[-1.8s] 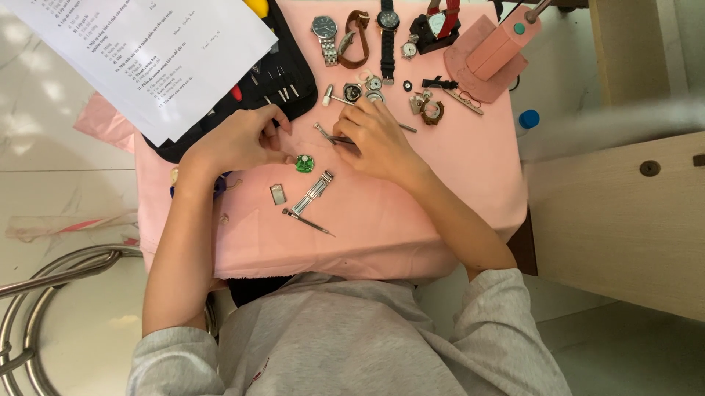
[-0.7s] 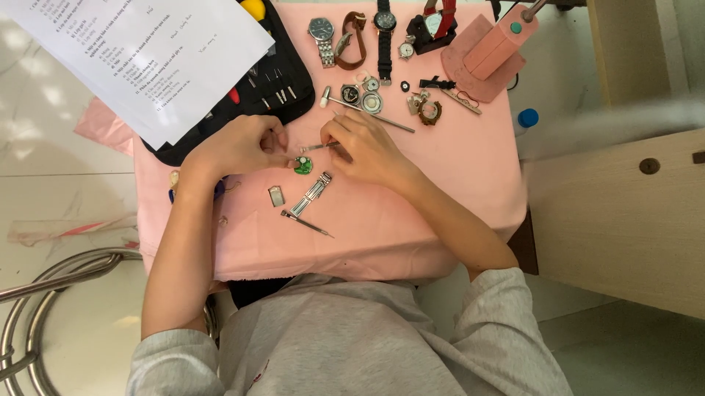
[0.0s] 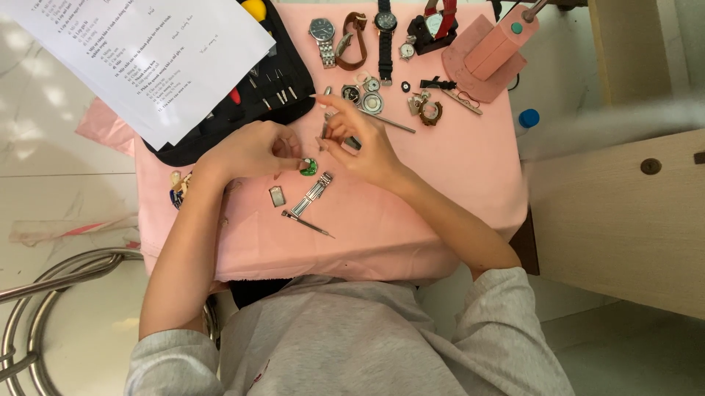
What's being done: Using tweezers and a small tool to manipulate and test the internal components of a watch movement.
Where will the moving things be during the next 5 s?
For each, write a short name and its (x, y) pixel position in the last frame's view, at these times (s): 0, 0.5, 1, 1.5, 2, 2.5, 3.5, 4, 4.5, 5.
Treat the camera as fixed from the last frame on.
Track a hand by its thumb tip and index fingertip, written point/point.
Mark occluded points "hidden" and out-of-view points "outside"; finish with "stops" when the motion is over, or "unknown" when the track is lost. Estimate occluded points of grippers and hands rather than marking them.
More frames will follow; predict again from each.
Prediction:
silver precision screwdriver: (324, 131) (317, 143) (315, 143) (316, 143) (323, 133) (329, 129) (334, 142) (334, 142) hidden hidden
small black-capped screwdriver: (307, 223) (307, 223) (307, 223) (307, 223) (307, 223) (307, 223) (296, 232) (310, 180) (313, 148) (312, 150)
right hand: (322, 139)/(318, 102) (320, 143)/(310, 125) (320, 142)/(311, 127) (320, 143)/(311, 126) (325, 136)/(317, 111) (332, 139)/(321, 110) (295, 239)/(292, 233) (295, 186)/(285, 169) (315, 142)/(302, 128) (316, 146)/(307, 131)

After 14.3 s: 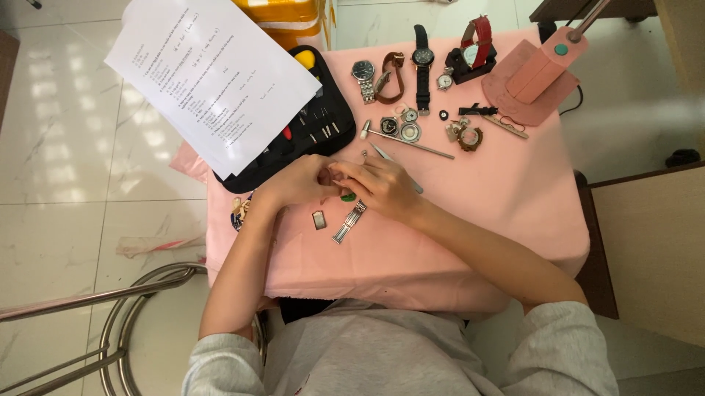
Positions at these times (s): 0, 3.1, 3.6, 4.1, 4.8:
small black-capped screwdriver: (339, 180) (358, 172) stops
right hand: (342, 177)/(336, 165) (354, 171)/(351, 159) (351, 173)/(351, 163) (350, 173)/(349, 162) (351, 170)/(348, 156)

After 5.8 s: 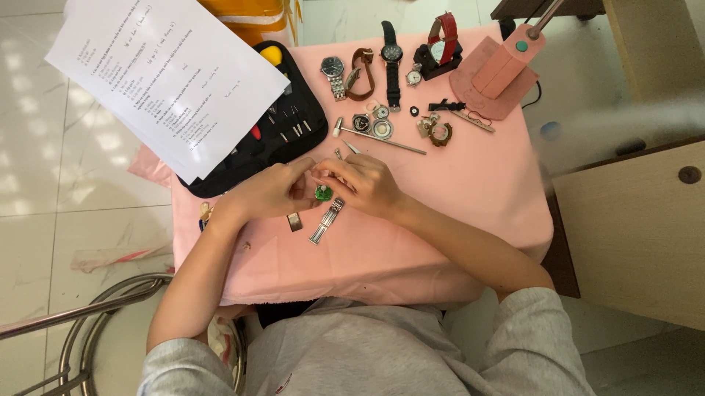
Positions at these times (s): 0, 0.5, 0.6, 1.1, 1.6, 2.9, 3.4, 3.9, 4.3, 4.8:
left hand: (316, 207)/(317, 182) (318, 209)/(324, 185) (318, 209)/(324, 187) (314, 205)/(327, 175) stops
right hand: (322, 175)/(319, 166) (321, 177)/(318, 168) (321, 177)/(317, 168) (321, 183)/(317, 174) (322, 185)/(310, 174) (322, 185)/(310, 176) (327, 185)/(306, 178) (325, 185)/(309, 180) (326, 184)/(306, 176) (323, 186)/(311, 174)

